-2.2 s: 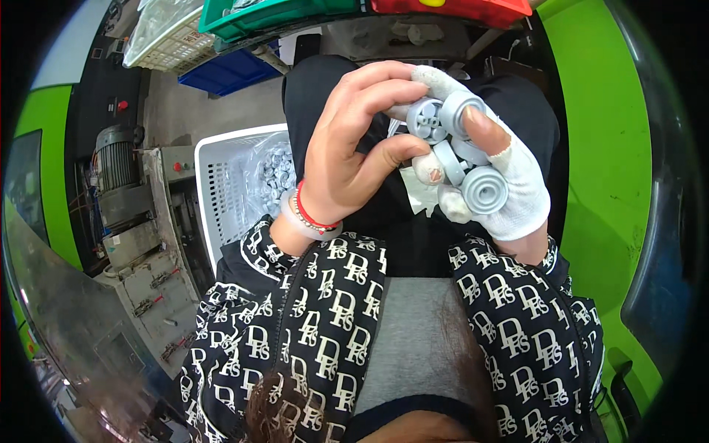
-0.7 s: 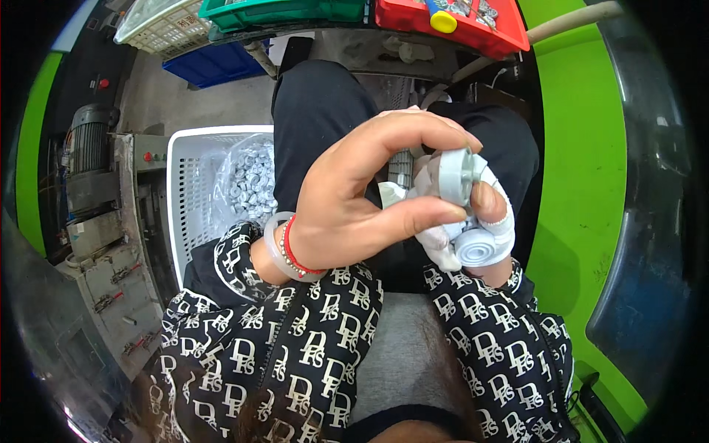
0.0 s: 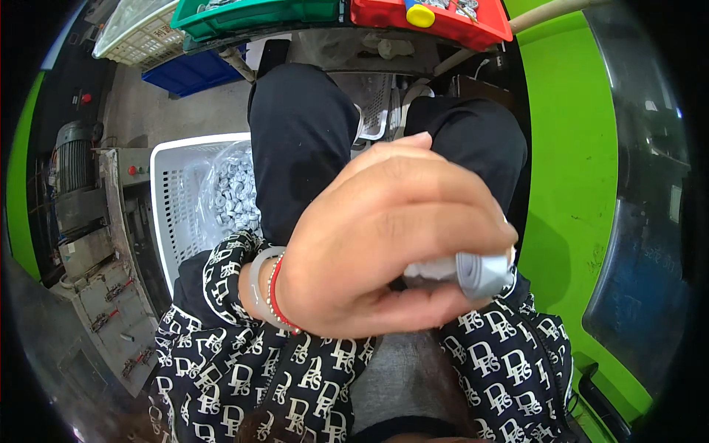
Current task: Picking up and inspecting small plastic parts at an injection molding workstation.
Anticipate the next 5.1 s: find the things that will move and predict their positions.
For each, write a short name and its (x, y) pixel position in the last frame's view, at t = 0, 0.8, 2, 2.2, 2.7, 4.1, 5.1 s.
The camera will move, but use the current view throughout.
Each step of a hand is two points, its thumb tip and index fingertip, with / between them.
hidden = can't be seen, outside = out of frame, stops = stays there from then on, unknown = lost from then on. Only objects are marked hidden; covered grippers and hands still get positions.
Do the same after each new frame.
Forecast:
grey round plastic wheel: (482, 274) (405, 182) (412, 196) (394, 193) (322, 158) (326, 200) (305, 188)
bunch of grey plastic wheels: (459, 228) (451, 211) (436, 233) (428, 232) (429, 207) (354, 240) (356, 247)
left hand: (458, 293)/(495, 233) (385, 203)/(390, 157) (401, 238)/(399, 170) (389, 226)/(403, 152) (289, 177)/(334, 119) (306, 221)/(301, 196) (317, 221)/(290, 161)
right hand: (480, 265)/(405, 213) (410, 199)/(423, 165) (412, 208)/(401, 168) (426, 193)/(380, 185) (439, 161)/(401, 154) (317, 231)/(314, 185) (323, 188)/(315, 191)

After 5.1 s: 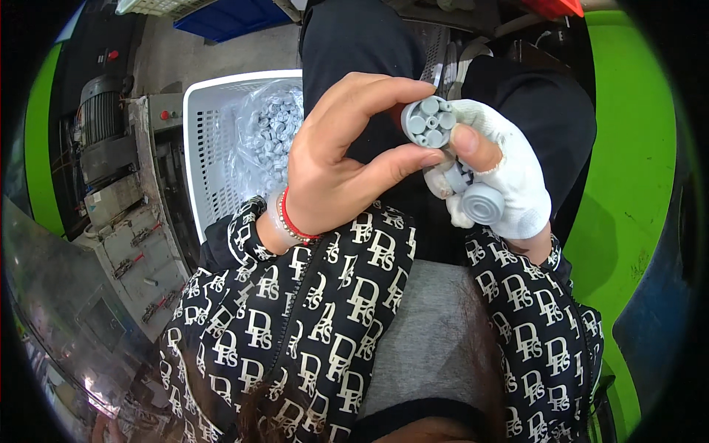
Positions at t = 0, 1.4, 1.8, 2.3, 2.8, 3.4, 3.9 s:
grey round plastic wheel: (429, 122) (435, 130) (438, 133) (438, 147) stops
bunch of grey plastic wheels: (473, 192) (482, 157) (496, 154) (492, 157) (492, 163) stops
left hand: (436, 158)/(425, 90) (401, 130)/(458, 138) (408, 133)/(456, 144) (444, 186)/(454, 114) (431, 168)/(442, 119) stops
right hand: (458, 125)/(425, 129) (480, 132)/(451, 98) (460, 151)/(447, 106) (456, 151)/(443, 117) (457, 148)/(445, 109) stops

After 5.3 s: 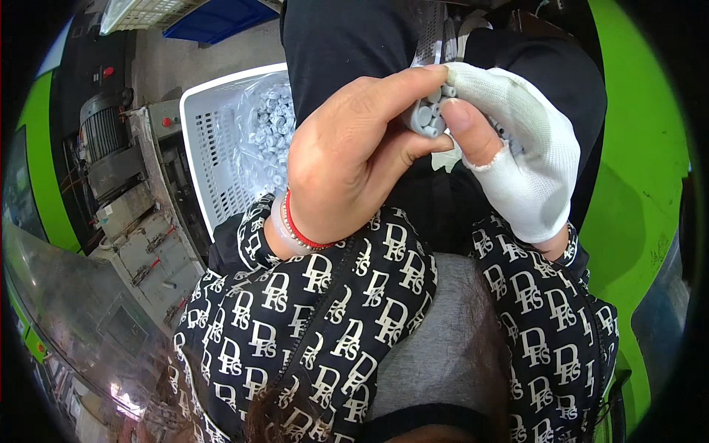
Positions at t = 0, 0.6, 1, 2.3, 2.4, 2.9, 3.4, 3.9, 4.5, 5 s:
grey round plastic wheel: (430, 112) (428, 107) (413, 104) (412, 99) (415, 100) (426, 94) (442, 99) (373, 46) (229, 148) hidden
bunch of grey plastic wheels: (504, 134) (497, 119) (490, 123) (464, 145) (470, 140) (498, 126) (486, 147) (479, 106) (445, 117) (295, 153)
left hand: (438, 141)/(436, 74) (431, 135)/(419, 72) (413, 136)/(377, 81) (432, 152)/(381, 65) (433, 152)/(387, 63) (412, 116)/(397, 55) (437, 153)/(431, 47) (303, 49)/(386, 45) (242, 151)/(253, 148) (280, 118)/(298, 106)
right hand: (450, 117)/(446, 75) (449, 114)/(439, 62) (448, 108)/(437, 75) (452, 85)/(425, 86) (452, 96)/(425, 87) (443, 125)/(444, 66) (482, 66)/(434, 110) (483, 41)/(459, 66) (436, 60)/(418, 74) (298, 169)/(263, 153)

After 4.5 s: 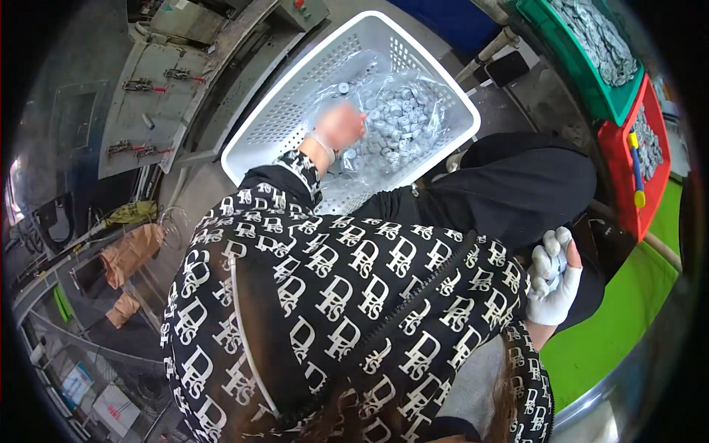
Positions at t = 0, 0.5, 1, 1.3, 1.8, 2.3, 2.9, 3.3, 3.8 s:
bunch of grey plastic wheels: (551, 266) (456, 184) hidden hidden hidden hidden hidden hidden hidden
green sliding machine door with window and black handle: (620, 349) (620, 349) (620, 349) (614, 387) hidden hidden hidden hidden hidden
left hand: (350, 102)/(358, 110) (461, 146)/(481, 158) (390, 106)/(386, 110) (391, 122)/(385, 110) (635, 201)/(639, 202) (628, 197)/(636, 185) (614, 197)/(611, 180) (605, 186)/(600, 169) (616, 207)/(606, 177)
right hand: (573, 241)/(563, 238) (463, 203)/(471, 174) outside outside outside unknown

